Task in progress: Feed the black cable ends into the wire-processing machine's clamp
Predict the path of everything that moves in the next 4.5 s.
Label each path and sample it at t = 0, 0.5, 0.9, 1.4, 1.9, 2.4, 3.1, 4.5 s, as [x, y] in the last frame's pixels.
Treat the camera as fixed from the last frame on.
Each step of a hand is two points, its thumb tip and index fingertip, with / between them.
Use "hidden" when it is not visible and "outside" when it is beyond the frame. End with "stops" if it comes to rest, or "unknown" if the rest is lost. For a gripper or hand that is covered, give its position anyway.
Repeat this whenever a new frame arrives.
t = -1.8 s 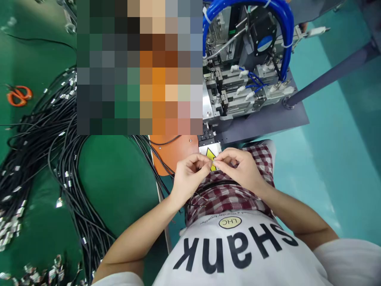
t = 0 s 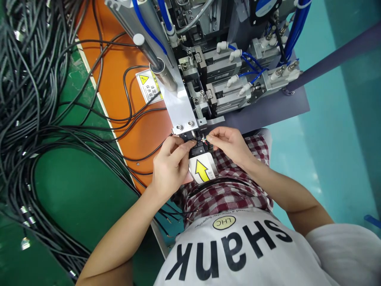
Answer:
black cable: [141, 173] [142, 173] [141, 172] [139, 177] [139, 176] [137, 175] [136, 177] [135, 180]
left hand: [187, 151]/[195, 143] [185, 152]/[199, 143] [186, 153]/[197, 142] [186, 153]/[197, 143] [185, 153]/[197, 143] [186, 153]/[196, 146] [185, 152]/[195, 146] [185, 158]/[191, 145]
right hand: [206, 137]/[209, 141] [206, 137]/[209, 141] [210, 138]/[210, 140] [208, 146]/[208, 148] [210, 141]/[208, 144] [207, 137]/[205, 137] [205, 135]/[207, 142] [203, 137]/[208, 143]

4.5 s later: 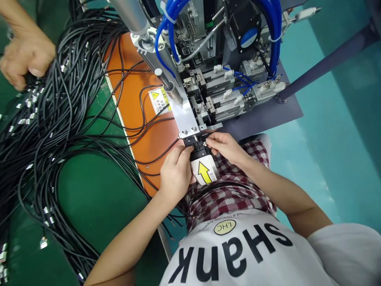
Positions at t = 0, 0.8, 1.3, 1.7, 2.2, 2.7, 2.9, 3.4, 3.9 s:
black cable: [149, 174] [153, 125] stops
black cable: hidden hidden hidden [148, 165] [147, 166] [144, 183] [143, 179] [142, 175] [140, 175]
left hand: [189, 159]/[194, 148] [178, 170]/[181, 151] [148, 169]/[145, 152] [138, 133]/[142, 130] [185, 192]/[191, 187] [189, 192]/[193, 185] [202, 189]/[204, 181] [203, 183]/[206, 179] [201, 182]/[202, 172]
right hand: [204, 140]/[209, 146] [219, 139]/[214, 143] [235, 153]/[230, 153] [241, 156]/[236, 157] [232, 169]/[229, 170] [206, 188]/[207, 185] [210, 183]/[209, 184] [210, 177]/[211, 173] [204, 181]/[206, 179]

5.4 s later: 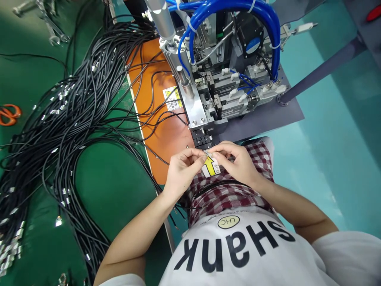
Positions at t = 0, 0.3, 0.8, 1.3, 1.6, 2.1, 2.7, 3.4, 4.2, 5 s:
black cable: [157, 155] [156, 155] [158, 156] [159, 143] stops
left hand: [208, 158]/[206, 158] [208, 159]/[207, 158] [211, 160]/[209, 158] [200, 144]/[204, 141] [199, 141]/[205, 137] [200, 141]/[205, 136] [199, 141]/[206, 136] [198, 142]/[206, 136] [196, 144]/[206, 137] [199, 141]/[206, 138]
right hand: [215, 155]/[209, 153] [213, 157]/[209, 156] [211, 154]/[212, 157] [213, 134]/[215, 139] [212, 130]/[213, 136] [212, 129]/[214, 136] [213, 129]/[214, 136] [213, 129]/[215, 136] [217, 130]/[217, 134] [212, 133]/[211, 134]

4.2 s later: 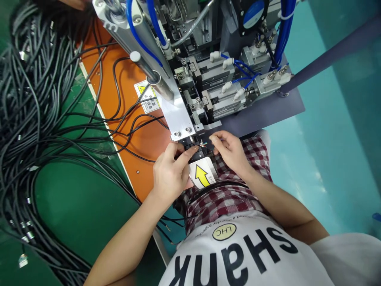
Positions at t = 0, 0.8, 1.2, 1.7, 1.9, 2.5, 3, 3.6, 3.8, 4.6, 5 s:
black cable: [139, 156] [139, 157] [137, 156] [139, 157] [139, 156] [136, 158] [154, 159] stops
black cable: hidden hidden hidden hidden hidden hidden [116, 216] [108, 218] [122, 216] [137, 221] [135, 215]
left hand: [184, 158]/[196, 147] [187, 156]/[196, 150] [186, 157]/[192, 151] [183, 159]/[192, 152] [183, 159]/[191, 153] [182, 165]/[189, 157] [177, 216]/[187, 201] [160, 247]/[168, 237] [190, 240]/[193, 225] [210, 207]/[210, 199] [209, 200]/[208, 192]
right hand: [209, 139]/[209, 142] [202, 144]/[202, 144] [203, 142]/[206, 146] [210, 147]/[204, 144] [205, 141]/[207, 146] [202, 144]/[207, 151] [221, 153]/[217, 154] [229, 172]/[226, 173] [228, 177]/[222, 178] [217, 197]/[214, 190] [217, 195]/[216, 188]

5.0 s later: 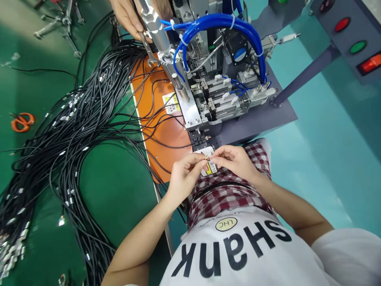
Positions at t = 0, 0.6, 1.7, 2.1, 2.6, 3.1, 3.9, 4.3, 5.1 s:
left hand: [207, 162]/[208, 162] [207, 161]/[207, 159] [207, 165]/[208, 164] [209, 163]/[209, 159] [207, 164]/[205, 163] [209, 166]/[209, 164] [190, 196]/[197, 193] [214, 177]/[218, 171] [212, 170]/[211, 168]
right hand: [213, 160]/[213, 159] [209, 162]/[209, 165] [207, 166]/[210, 169] [209, 164]/[211, 168] [207, 166]/[209, 169] [209, 166]/[211, 169] [230, 161]/[228, 160] [224, 164]/[218, 166] [214, 167]/[214, 166]

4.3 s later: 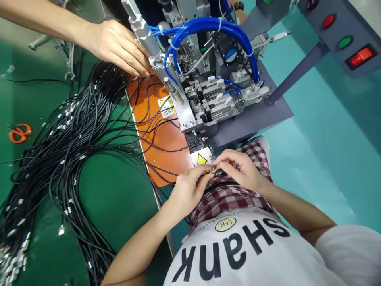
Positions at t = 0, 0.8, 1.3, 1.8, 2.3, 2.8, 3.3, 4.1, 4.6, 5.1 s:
black cable: [162, 170] [159, 167] [158, 163] [153, 164] [155, 165] [155, 165] [155, 165] [167, 171] [167, 172] [161, 169]
left hand: [211, 178]/[214, 172] [208, 171]/[208, 169] [205, 169]/[208, 163] [203, 170]/[202, 165] [201, 164]/[200, 164] [201, 168]/[200, 165] [201, 169]/[201, 168] [186, 198]/[191, 199] [187, 199]/[190, 199] [195, 187]/[197, 178]
right hand: [219, 165]/[214, 166] [210, 168]/[211, 167] [210, 166]/[212, 169] [205, 170]/[208, 172] [206, 170]/[207, 173] [204, 169]/[206, 172] [206, 171]/[208, 174] [218, 170]/[217, 168] [225, 165]/[221, 163] [210, 179]/[208, 178]

